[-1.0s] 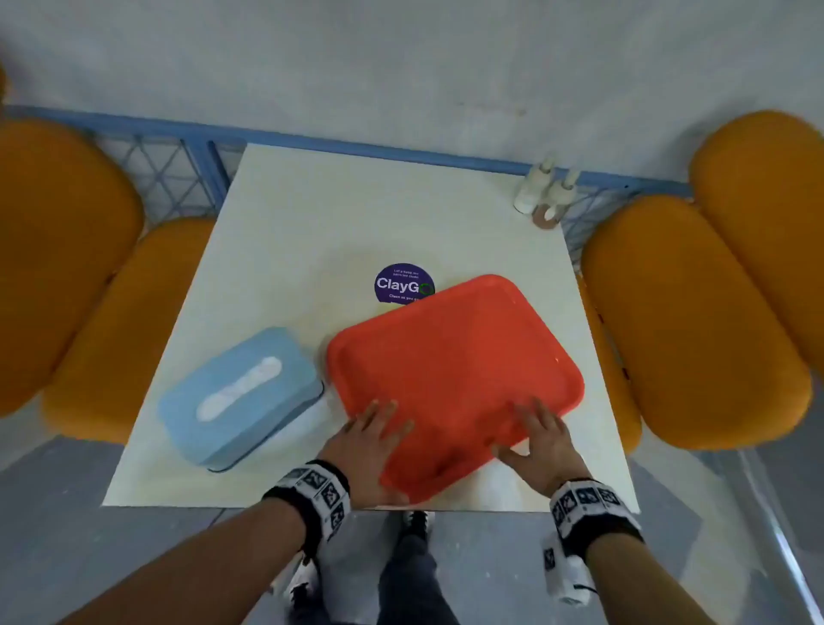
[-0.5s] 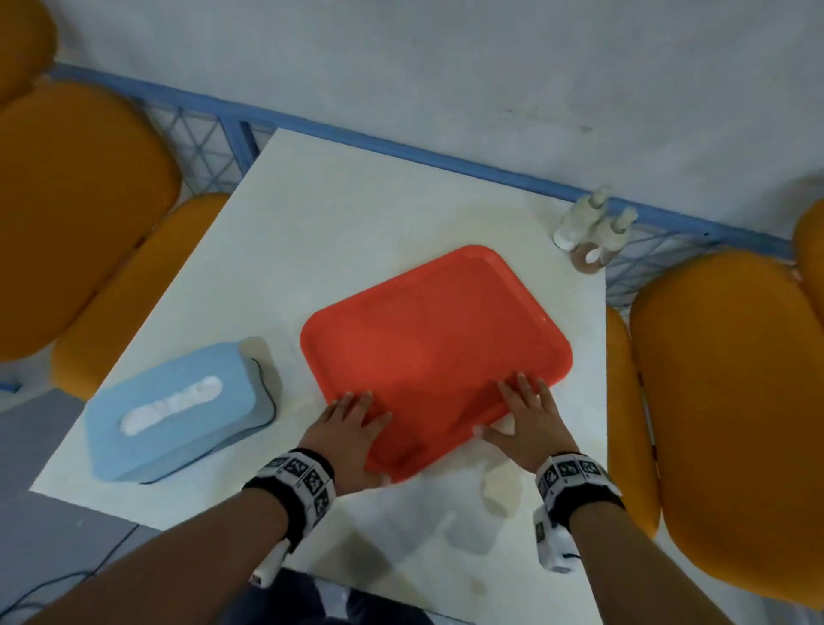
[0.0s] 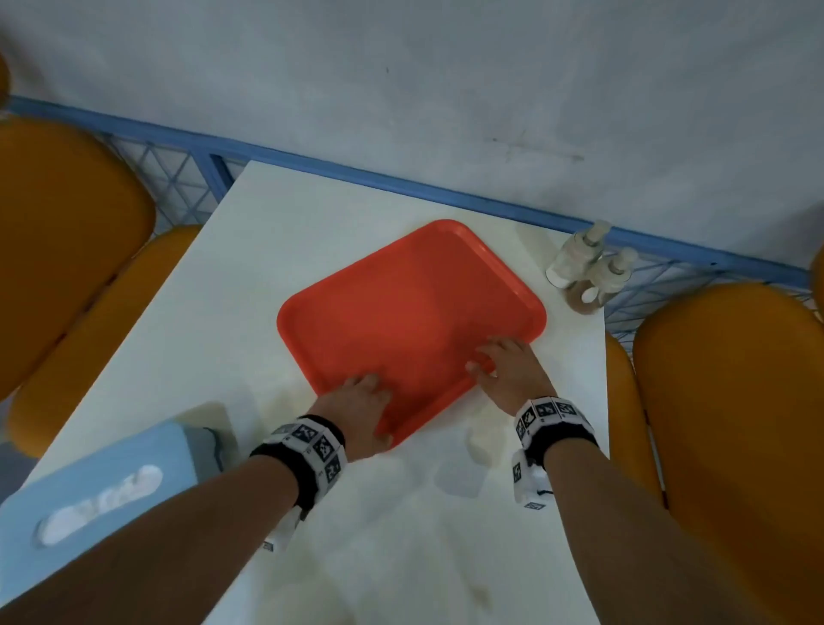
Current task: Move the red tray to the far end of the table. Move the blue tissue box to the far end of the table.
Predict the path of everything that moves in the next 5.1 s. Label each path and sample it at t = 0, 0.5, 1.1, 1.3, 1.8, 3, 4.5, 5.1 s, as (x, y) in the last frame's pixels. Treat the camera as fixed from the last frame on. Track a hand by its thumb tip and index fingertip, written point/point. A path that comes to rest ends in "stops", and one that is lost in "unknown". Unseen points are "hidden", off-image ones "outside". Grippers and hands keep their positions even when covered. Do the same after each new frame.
red tray: (412, 329) (416, 306) (425, 267) (431, 263) (430, 263) (432, 263) stops
blue tissue box: (103, 509) (103, 509) (103, 509) (103, 509) (103, 509) (103, 509) (129, 474) (210, 274)
left hand: (391, 440)/(389, 394) (344, 389)/(358, 377) (331, 310)/(332, 305) (338, 304)/(337, 307) (339, 304)/(336, 310) (346, 309)/(343, 311) (11, 582)/(80, 429) (145, 335)/(175, 247)
right hand: (470, 365)/(478, 349) (468, 368)/(468, 361) (464, 349)/(462, 333) (473, 343)/(469, 328) (479, 343)/(471, 326) (482, 342)/(473, 327) (78, 549)/(171, 444) (196, 304)/(253, 247)

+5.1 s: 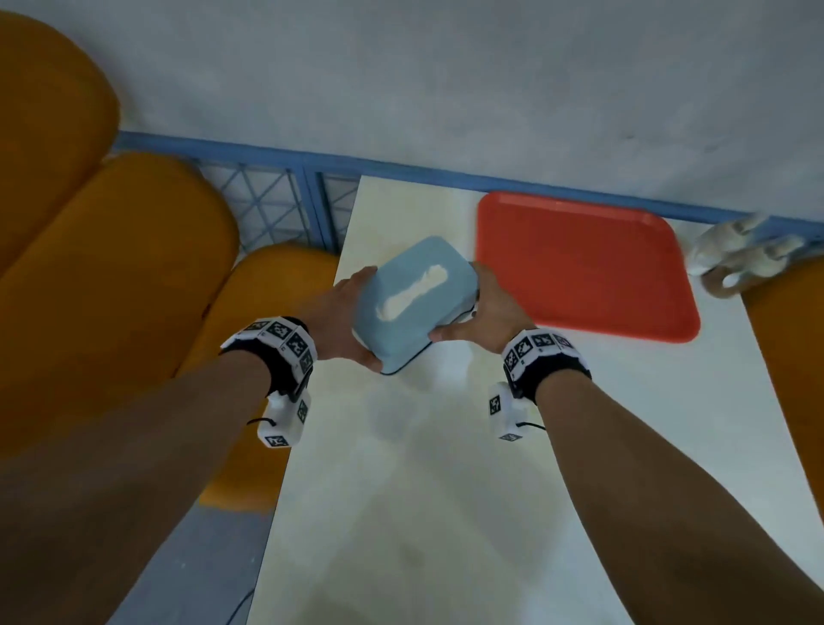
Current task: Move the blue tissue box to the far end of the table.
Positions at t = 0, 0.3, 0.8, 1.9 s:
blue tissue box: (415, 302) (416, 242) (409, 236) (410, 192)
left hand: (388, 371)/(384, 278) (398, 293)/(387, 217) (421, 273)/(417, 253) (371, 192)/(374, 180)
right hand: (434, 335)/(462, 271) (433, 262)/(454, 210) (452, 235)/(438, 220) (443, 201)/(442, 183)

